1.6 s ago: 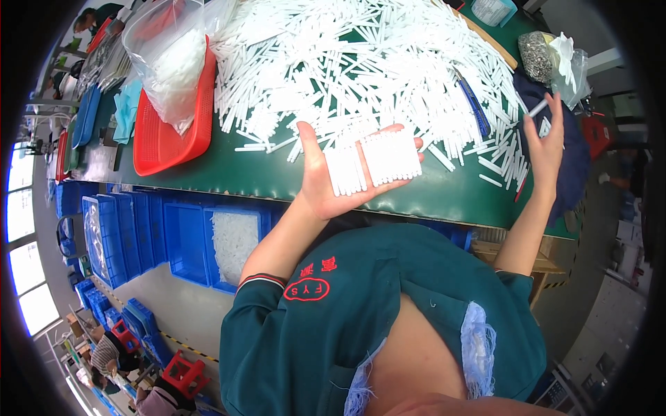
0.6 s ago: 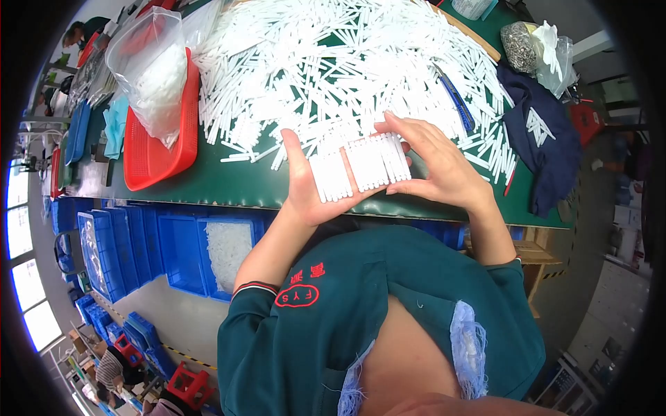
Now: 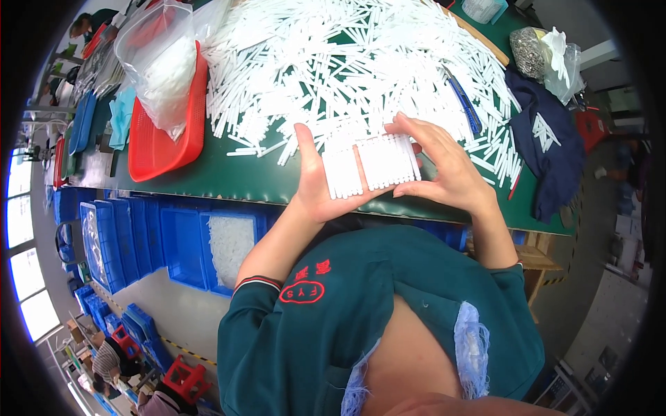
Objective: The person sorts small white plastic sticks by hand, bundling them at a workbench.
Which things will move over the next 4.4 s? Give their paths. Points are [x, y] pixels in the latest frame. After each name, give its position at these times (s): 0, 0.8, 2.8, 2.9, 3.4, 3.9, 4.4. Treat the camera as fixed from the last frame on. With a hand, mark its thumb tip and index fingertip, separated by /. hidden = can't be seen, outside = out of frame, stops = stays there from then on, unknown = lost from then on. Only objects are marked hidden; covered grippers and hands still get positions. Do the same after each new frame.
single white plastic stick: hidden hidden hidden hidden [416, 128] [484, 112] [494, 116]
left hand: [287, 120]/[391, 122] [293, 122]/[388, 117] [305, 118]/[394, 121] [304, 118]/[393, 121] [284, 120]/[386, 115] [281, 119]/[393, 126] unknown
right hand: [398, 195]/[397, 116] [392, 197]/[383, 139] [371, 185]/[339, 136] [371, 185]/[339, 136] [417, 156]/[421, 102] [472, 126]/[503, 99] [484, 127]/[516, 106]

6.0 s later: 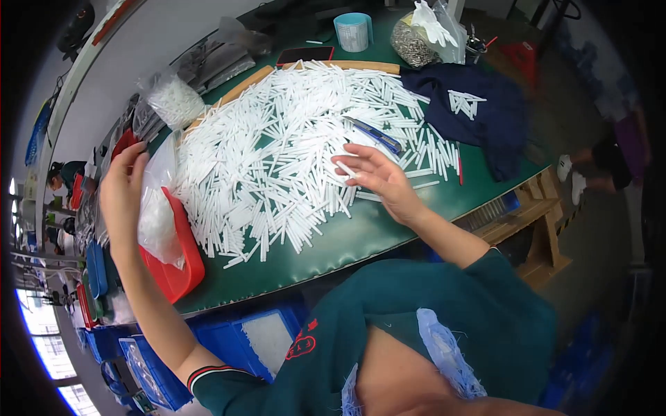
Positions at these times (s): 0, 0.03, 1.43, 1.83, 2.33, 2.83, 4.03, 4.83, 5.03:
single white plastic stick: [347, 168] [343, 174] [320, 213] [324, 216] [324, 219] [325, 233] hidden hidden hidden
blue utility knife: [375, 135] [375, 135] [349, 182] [336, 188] [336, 193] [331, 207] [397, 128] [387, 122] [387, 122]
left hand: [157, 178]/[151, 164] [183, 172]/[179, 155] [328, 214]/[330, 204] [333, 218]/[338, 221] [332, 216]/[339, 226] [332, 222]/[342, 228] [219, 181]/[207, 163] [330, 102]/[294, 89] [319, 111]/[292, 97]
right hand: [356, 180]/[346, 147] [353, 181]/[340, 152] [334, 196]/[329, 192] [324, 204]/[322, 205] [326, 206]/[323, 204] [335, 211]/[333, 202] [381, 114]/[390, 98] [349, 158]/[353, 123] [347, 159]/[350, 124]

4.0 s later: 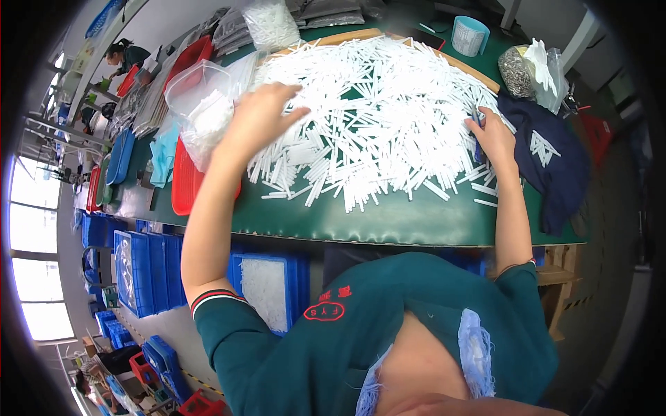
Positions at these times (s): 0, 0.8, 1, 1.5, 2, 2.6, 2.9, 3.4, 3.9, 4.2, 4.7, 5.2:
bundle of white plastic sticks: hidden hidden hidden [356, 65] [365, 108] [370, 105] [368, 102] [368, 107] [370, 120] [372, 136] [369, 179] [378, 203]
left hand: [301, 109]/[295, 88] [425, 88]/[395, 62] [412, 92]/[390, 68] [367, 76]/[358, 74] [378, 100]/[381, 102] [380, 90]/[382, 92] [379, 93]/[382, 93] [377, 89]/[380, 87] [382, 99]/[387, 97] [381, 115]/[389, 113] [352, 156]/[381, 155] [320, 169]/[396, 171]
right hand: [469, 121]/[481, 111] [426, 145]/[442, 117] [424, 145]/[440, 116] [412, 136]/[425, 104] [364, 134]/[357, 75] [366, 121]/[352, 67] [366, 125]/[352, 67] [367, 126]/[353, 72] [365, 135]/[353, 86] [366, 157]/[355, 98] [396, 218]/[385, 163] [385, 211]/[380, 152]

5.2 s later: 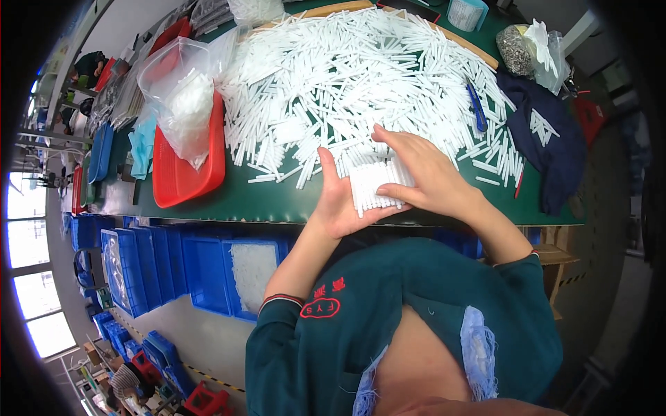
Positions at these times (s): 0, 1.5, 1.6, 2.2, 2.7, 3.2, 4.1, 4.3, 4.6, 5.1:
bundle of white plastic sticks: [377, 184] [367, 165] [370, 167] [369, 172] [367, 175] [374, 181] [373, 190] [372, 189] stops
left hand: [310, 148]/[394, 149] [298, 136]/[378, 124] [300, 137]/[380, 128] [305, 143]/[380, 130] [305, 145]/[387, 136] [310, 148]/[389, 140] [306, 156]/[387, 151] [302, 158]/[388, 151] [292, 160]/[380, 149] unknown
right hand: [384, 193]/[378, 129] [387, 194]/[382, 110] [388, 199]/[379, 112] [380, 215]/[364, 134] [372, 221]/[354, 144] [378, 200]/[367, 135] [379, 221]/[367, 151] [379, 223]/[368, 152] [398, 228]/[390, 179] [456, 165]/[451, 158]

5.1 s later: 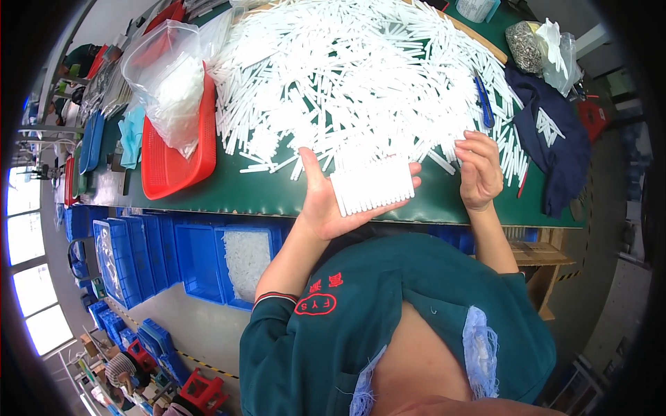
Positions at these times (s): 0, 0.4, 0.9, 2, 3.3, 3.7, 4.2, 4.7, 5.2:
right hand: [461, 161]/[456, 152] [469, 147]/[463, 142] stops

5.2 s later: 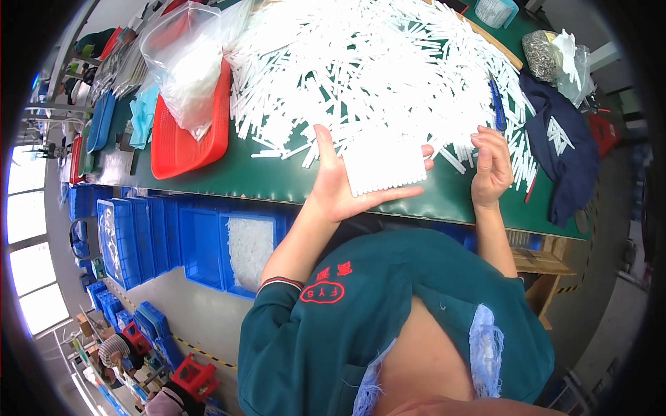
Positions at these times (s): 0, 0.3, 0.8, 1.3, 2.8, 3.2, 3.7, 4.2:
bundle of white plastic sticks: hidden [383, 161] [350, 118] hidden hidden hidden hidden hidden
right hand: [481, 145]/[474, 141] [482, 146]/[475, 141] [474, 144]/[469, 142] [469, 142]/[466, 141] [450, 152]/[449, 151] [438, 151]/[441, 139] [416, 132]/[419, 89] [404, 142]/[414, 103]

